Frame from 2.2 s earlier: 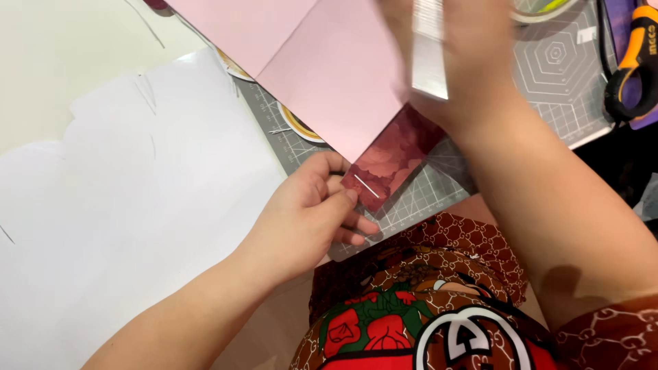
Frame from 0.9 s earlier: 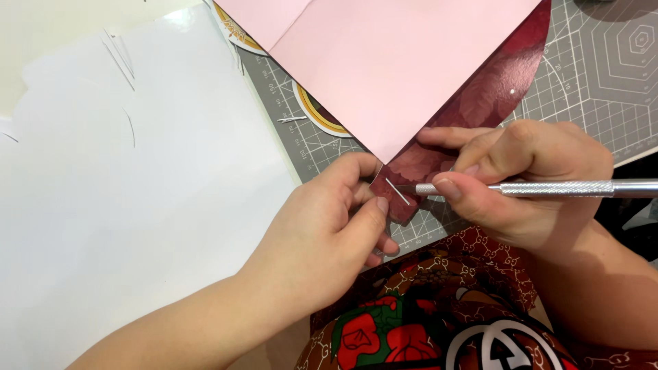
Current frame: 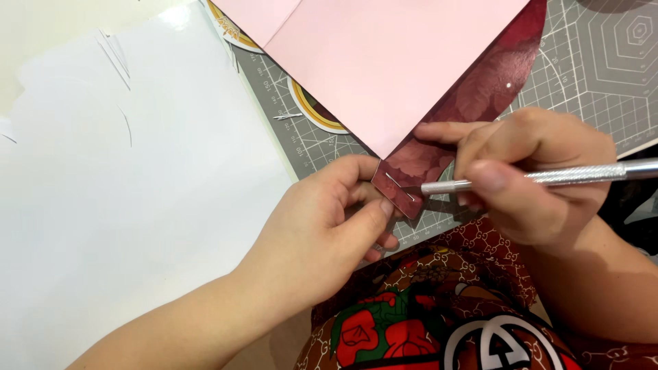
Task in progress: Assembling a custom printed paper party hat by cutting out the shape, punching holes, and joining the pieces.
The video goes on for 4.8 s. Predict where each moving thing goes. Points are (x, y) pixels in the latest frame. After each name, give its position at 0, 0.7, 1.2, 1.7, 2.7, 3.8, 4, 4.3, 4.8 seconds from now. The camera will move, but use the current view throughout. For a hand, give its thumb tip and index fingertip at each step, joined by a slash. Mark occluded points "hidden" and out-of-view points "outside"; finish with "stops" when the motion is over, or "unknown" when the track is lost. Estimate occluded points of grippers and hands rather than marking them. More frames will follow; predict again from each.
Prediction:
silver craft knife: (550, 178) (514, 181) (503, 177) (493, 182) (513, 245) (496, 259) (494, 261) (492, 264) (507, 250)
maroon floral printed hat piece: (473, 98) (483, 87) (482, 85) (484, 84) (461, 105) stops
left hand: (385, 203)/(402, 190) (381, 197)/(399, 199) (382, 193)/(387, 205) (379, 205)/(378, 218) (366, 198)/(333, 196) (373, 184)/(344, 189) (377, 185)/(342, 192) (376, 185)/(340, 194) (373, 184)/(335, 199)
right hand: (481, 164)/(489, 184) (443, 180)/(443, 171) (437, 169)/(437, 162) (434, 168)/(428, 162) (432, 213)/(443, 180) (402, 203)/(416, 201) (400, 203)/(416, 205) (405, 207)/(416, 208) (412, 206)/(427, 202)

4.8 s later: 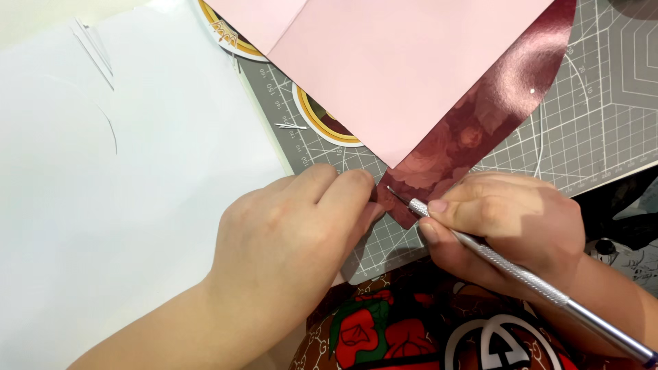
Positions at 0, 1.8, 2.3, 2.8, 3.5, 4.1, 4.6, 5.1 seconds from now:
silver craft knife: (524, 275) hidden (543, 242) (538, 238) (541, 254) (549, 250) (564, 268) (476, 245)
maroon floral printed hat piece: (481, 115) (465, 124) (483, 103) (486, 103) (489, 102) (491, 103) (492, 104) (497, 99)
left hand: (382, 196)/(342, 211) (378, 194)/(356, 187) (379, 200)/(365, 150) (382, 200)/(368, 142) (384, 199)/(374, 145) (384, 200)/(373, 148) (386, 212)/(378, 146) (382, 195)/(396, 164)

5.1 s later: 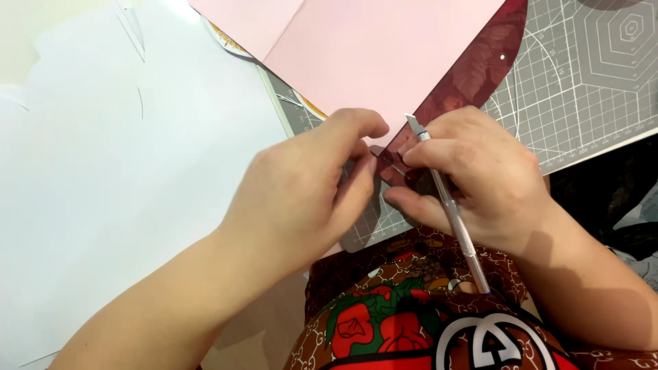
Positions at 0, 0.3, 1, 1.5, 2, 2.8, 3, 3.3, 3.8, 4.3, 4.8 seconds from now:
silver craft knife: (452, 211) (468, 200) (467, 201) (468, 202) (469, 201) (541, 171) (618, 44) (557, 43) outside (537, 236) (504, 213)
maroon floral printed hat piece: (465, 82) (466, 77) (470, 73) (465, 75) (464, 76) (450, 91) stops
left hand: (366, 162)/(377, 133) (348, 134)/(363, 128) (358, 138)/(353, 177) (385, 148)/(368, 180) (378, 146)/(361, 180) (368, 144)/(369, 151) (358, 157)/(348, 168) (329, 160)/(376, 148) (338, 186)/(380, 153) (339, 179)/(349, 177) (345, 163)/(360, 162)
right hand: (389, 193)/(411, 158) (402, 165)/(405, 148) (404, 151)/(408, 144) (406, 150)/(408, 146) (409, 151)/(411, 142) (530, 98)/(533, 82) (596, 68)/(597, 61) (577, 70)/(589, 68) (609, 87)/(620, 72) (432, 186)/(438, 160) (419, 179)/(430, 163)

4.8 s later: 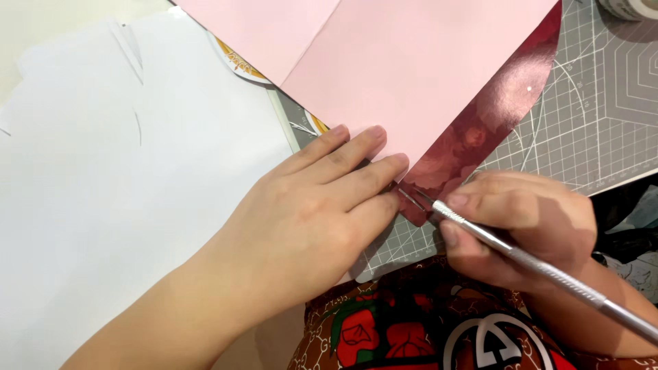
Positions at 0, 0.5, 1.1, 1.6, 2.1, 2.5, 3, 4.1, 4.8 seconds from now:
silver craft knife: (540, 267) (526, 269) (519, 275) (523, 268) (517, 279) (517, 287) (530, 269) outside outside
left hand: (372, 203)/(387, 199) (381, 201)/(383, 204) (382, 202)/(385, 205) (383, 200)/(382, 205) (384, 200)/(383, 206) (381, 201)/(385, 202) (379, 201)/(384, 204) (357, 210)/(402, 187) (375, 200)/(420, 178)
right hand: (447, 220)/(461, 205) (432, 223)/(435, 215) (427, 215)/(434, 215) (429, 216)/(440, 214) (430, 209)/(440, 218) (436, 196)/(466, 232) (437, 211)/(453, 212) (571, 216)/(559, 217) (498, 183)/(571, 112)

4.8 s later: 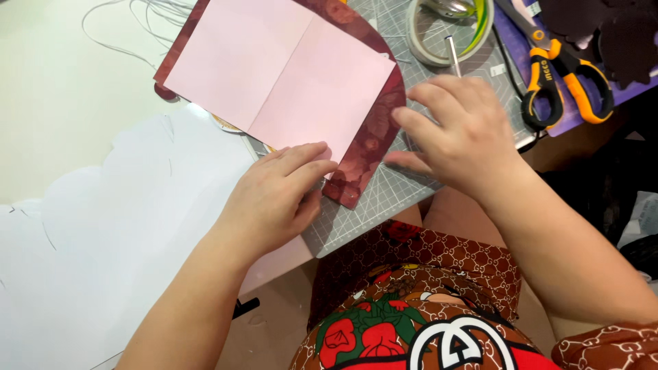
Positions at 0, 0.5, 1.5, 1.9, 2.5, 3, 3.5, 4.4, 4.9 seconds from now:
maroon floral printed hat piece: (375, 123) (375, 123) (396, 141) (475, 72) (428, 74) (440, 64) (426, 75) (335, 37) (344, 47)
creased pink card: (281, 72) (281, 72) (322, 31) (366, 24) (328, 58) (340, 59) (305, 71) (180, 37) (199, 47)
metal hole punch pliers: (437, 10) (437, 10) (437, 10) (437, 10) (437, 10) (437, 10) (437, 10) (437, 10) outside
left hand: (310, 189)/(331, 167) (346, 200)/(343, 151) (243, 159)/(223, 144) (284, 74)/(252, 39) (274, 83)/(257, 74) (285, 89)/(263, 79) (279, 83)/(260, 62) (162, 59)/(145, 13) (179, 68)/(173, 37)
right hand: (379, 161)/(403, 113) (379, 130)/(393, 115) (421, 98)/(443, 26) (461, 132)/(490, 66) (425, 86)/(458, 45) (442, 77)/(456, 56) (453, 62)/(464, 44) unknown

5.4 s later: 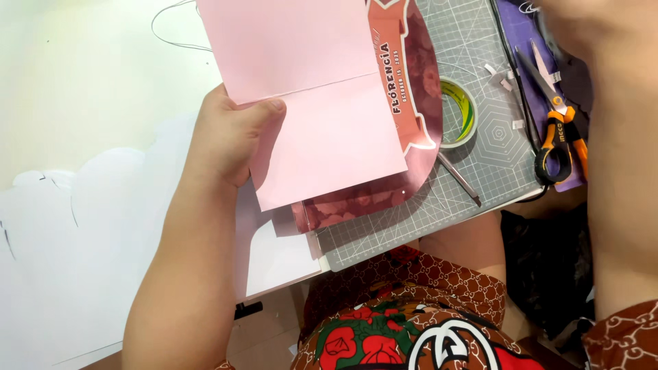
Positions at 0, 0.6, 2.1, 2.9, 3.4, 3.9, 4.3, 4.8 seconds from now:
maroon floral printed hat piece: (406, 108) (421, 124) (424, 160) (412, 173) (412, 167) stops
creased pink card: (303, 90) (311, 102) (347, 155) (346, 170) (345, 167) stops
metal hole punch pliers: (487, 74) (545, 231) (435, 251) (418, 243) (418, 243) (420, 243) (420, 239) (423, 236)
left hand: (293, 104)/(284, 81) (282, 105)/(282, 74) (291, 131)/(269, 125) (288, 174)/(262, 152) (290, 158)/(268, 145) (291, 169)/(262, 154) (291, 162)/(264, 147) (290, 158)/(263, 147)
right hand: (593, 5)/(572, 18) (597, 286)/(484, 211) (491, 296)/(412, 248) (486, 272)/(412, 244) (487, 274)/(411, 243) (490, 275)/(411, 242) (491, 271)/(411, 242) (491, 262)/(414, 244)

